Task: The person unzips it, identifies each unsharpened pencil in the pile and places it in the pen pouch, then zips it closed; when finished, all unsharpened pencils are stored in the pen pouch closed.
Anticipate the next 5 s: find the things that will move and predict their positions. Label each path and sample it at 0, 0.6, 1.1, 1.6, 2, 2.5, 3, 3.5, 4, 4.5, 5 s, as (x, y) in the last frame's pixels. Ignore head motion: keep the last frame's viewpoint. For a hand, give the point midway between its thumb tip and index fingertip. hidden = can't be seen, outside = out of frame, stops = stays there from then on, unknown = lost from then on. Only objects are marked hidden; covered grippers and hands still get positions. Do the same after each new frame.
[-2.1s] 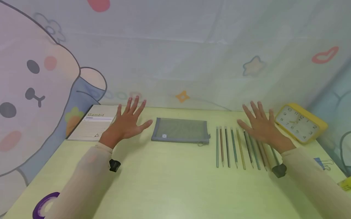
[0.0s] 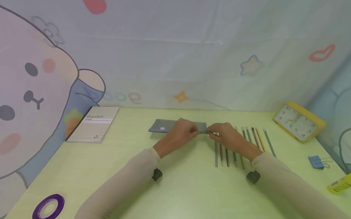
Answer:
gray mesh zipper pen pouch: (179, 127) (184, 129) (184, 126) (184, 127) (185, 128) (184, 132) (183, 134) (181, 133) (178, 132) stops
left hand: (195, 132) (174, 132) (147, 127) (155, 137) (168, 129) (175, 131) stops
right hand: (204, 133) (207, 134) (211, 131) (210, 128) (210, 129) (209, 128) (217, 111) (257, 128) (259, 141) (256, 139) (254, 136)

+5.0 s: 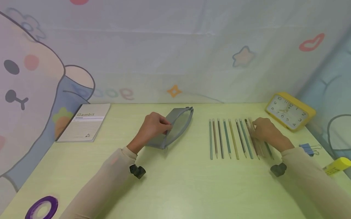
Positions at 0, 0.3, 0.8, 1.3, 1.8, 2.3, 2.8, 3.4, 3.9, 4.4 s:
orange-yellow unsharpened pencil: (256, 138) (253, 126) (204, 131) (181, 132) hidden hidden hidden hidden hidden hidden
blue-green unsharpened pencil: (246, 139) (246, 139) (246, 139) (246, 139) (246, 139) (246, 139) (246, 139) (244, 140) (243, 139) (230, 120)
right hand: (247, 128) (243, 114) (200, 117) (182, 123) (185, 119) (216, 117) (238, 125) (239, 134) (239, 132) (227, 111)

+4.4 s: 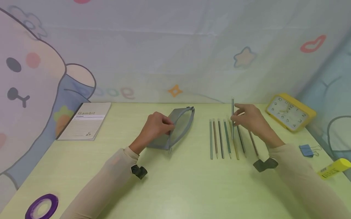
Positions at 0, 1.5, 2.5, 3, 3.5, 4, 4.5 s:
yellow unsharpened pencil: (235, 145) (235, 145) (234, 139) (232, 138) (233, 127) (202, 126) (181, 128)
right hand: (228, 111) (185, 119) (227, 132) (228, 137) (227, 126) (203, 118) (181, 121)

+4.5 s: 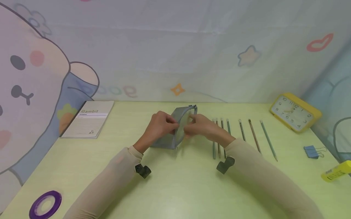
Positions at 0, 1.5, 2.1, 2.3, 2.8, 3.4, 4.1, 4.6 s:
dark striped unsharpened pencil: (223, 128) (223, 128) (223, 137) (223, 137) (219, 126) (191, 133) (180, 128) hidden
right hand: (184, 121) (217, 123) (218, 136) (219, 136) (215, 118) (189, 124) (180, 126) (191, 119)

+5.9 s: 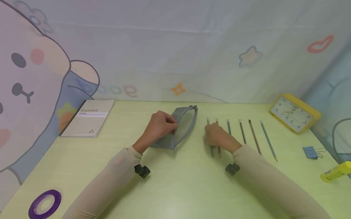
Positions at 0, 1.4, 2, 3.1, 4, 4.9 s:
gray mesh zipper pen pouch: (177, 127) (175, 127) (174, 125) (175, 125) (181, 116) (182, 115)
light blue unsharpened pencil: (210, 137) (183, 124) hidden hidden hidden hidden
left hand: (176, 125) (176, 124) (174, 123) (171, 128) (162, 136) (159, 121)
right hand: (205, 136) (182, 118) (180, 119) (175, 144) (175, 134) (198, 116)

